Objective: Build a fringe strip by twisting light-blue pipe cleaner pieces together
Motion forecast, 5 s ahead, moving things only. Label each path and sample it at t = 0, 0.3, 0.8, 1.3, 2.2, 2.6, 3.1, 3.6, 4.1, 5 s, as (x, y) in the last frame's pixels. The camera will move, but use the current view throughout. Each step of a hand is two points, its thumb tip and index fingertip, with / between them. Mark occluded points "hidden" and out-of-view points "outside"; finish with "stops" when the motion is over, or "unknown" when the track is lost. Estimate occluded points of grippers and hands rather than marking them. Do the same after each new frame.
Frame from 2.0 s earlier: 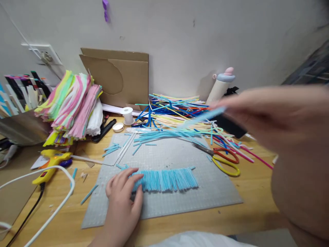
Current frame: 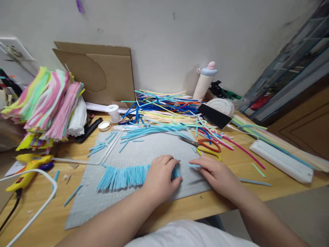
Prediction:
long light-blue pipe cleaner: (231, 177) (227, 173) (219, 170) (216, 170) (217, 171) (217, 170) (215, 168) (213, 169) (205, 162) (203, 161)
left hand: (179, 179)/(181, 162) (179, 177)/(179, 156) (180, 178)/(178, 157) (180, 178)/(179, 157) (177, 178)/(178, 157) (178, 178)/(178, 157) (177, 175)/(176, 156) (177, 177)/(175, 156) (175, 174)/(174, 155) (174, 173)/(173, 154)
right hand: (198, 168)/(189, 164) (197, 168)/(187, 168) (196, 169)/(185, 169) (193, 171)/(182, 171) (189, 170)/(183, 172) (189, 167)/(184, 170) (189, 166)/(182, 168) (185, 167)/(181, 170) (185, 163)/(181, 167) (184, 163)/(180, 168)

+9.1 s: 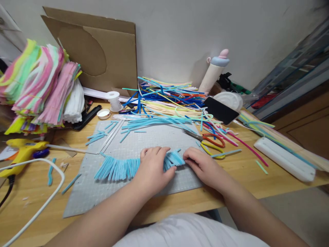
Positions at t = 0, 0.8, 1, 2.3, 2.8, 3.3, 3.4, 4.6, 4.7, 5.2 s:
long light-blue pipe cleaner: (207, 158) (209, 157) (210, 157) (206, 157) (205, 157) (204, 157) (202, 158) (201, 162) (201, 162) (203, 160)
left hand: (174, 167)/(172, 150) (174, 168)/(172, 152) (174, 168)/(172, 152) (174, 176)/(172, 153) (168, 171)/(169, 162) (167, 171)/(169, 169) (167, 170)/(169, 170) (168, 173)/(168, 166) (168, 173)/(168, 166) (166, 174)/(169, 169)
right hand: (187, 160)/(185, 164) (185, 158)/(185, 163) (185, 159)/(186, 164) (183, 160)/(183, 164) (184, 162)/(182, 164) (183, 163)/(182, 166) (182, 164)/(182, 167) (171, 170)/(169, 172) (171, 171)/(169, 173) (186, 165)/(182, 165)

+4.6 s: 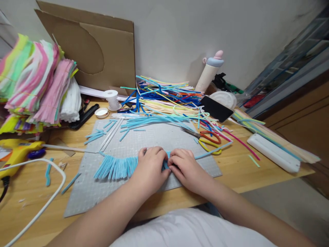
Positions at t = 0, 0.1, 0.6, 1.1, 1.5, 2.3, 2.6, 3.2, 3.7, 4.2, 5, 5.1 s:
left hand: (169, 169)/(168, 163) (169, 169)/(168, 163) (166, 170)/(169, 166) (167, 169)/(168, 163) (165, 170)/(168, 158) (167, 169)/(168, 158) (167, 168)/(168, 158) (166, 174)/(167, 154) (165, 168)/(163, 153) (163, 167)/(162, 155) stops
right hand: (171, 166)/(169, 168) (172, 167)/(169, 169) (185, 161)/(182, 161) (180, 163)/(179, 166) (181, 162)/(181, 164) (181, 162)/(179, 164) (181, 164)/(181, 164) (183, 160)/(181, 162) (168, 167)/(167, 168) stops

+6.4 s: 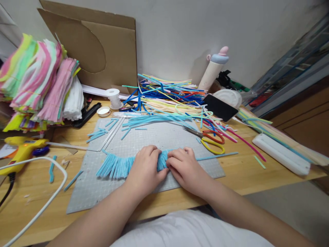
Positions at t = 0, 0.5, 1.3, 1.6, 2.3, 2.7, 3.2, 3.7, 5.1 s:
left hand: (165, 168)/(163, 154) (165, 168)/(164, 155) (160, 165)/(162, 157) (161, 165)/(162, 165) (163, 166)/(164, 168) (160, 166)/(164, 170) (160, 169)/(163, 166) (159, 170)/(163, 163) (160, 167)/(163, 170)

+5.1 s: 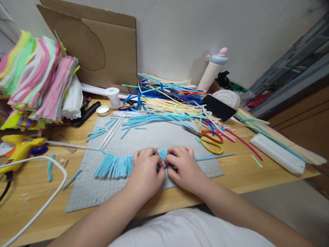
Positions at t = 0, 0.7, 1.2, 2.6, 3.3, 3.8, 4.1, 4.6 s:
left hand: (160, 166)/(162, 169) (161, 168)/(163, 159) (160, 168)/(163, 158) (160, 166)/(162, 167) (157, 169)/(162, 162) (160, 168)/(162, 163) (159, 170)/(162, 166) (161, 169)/(161, 167)

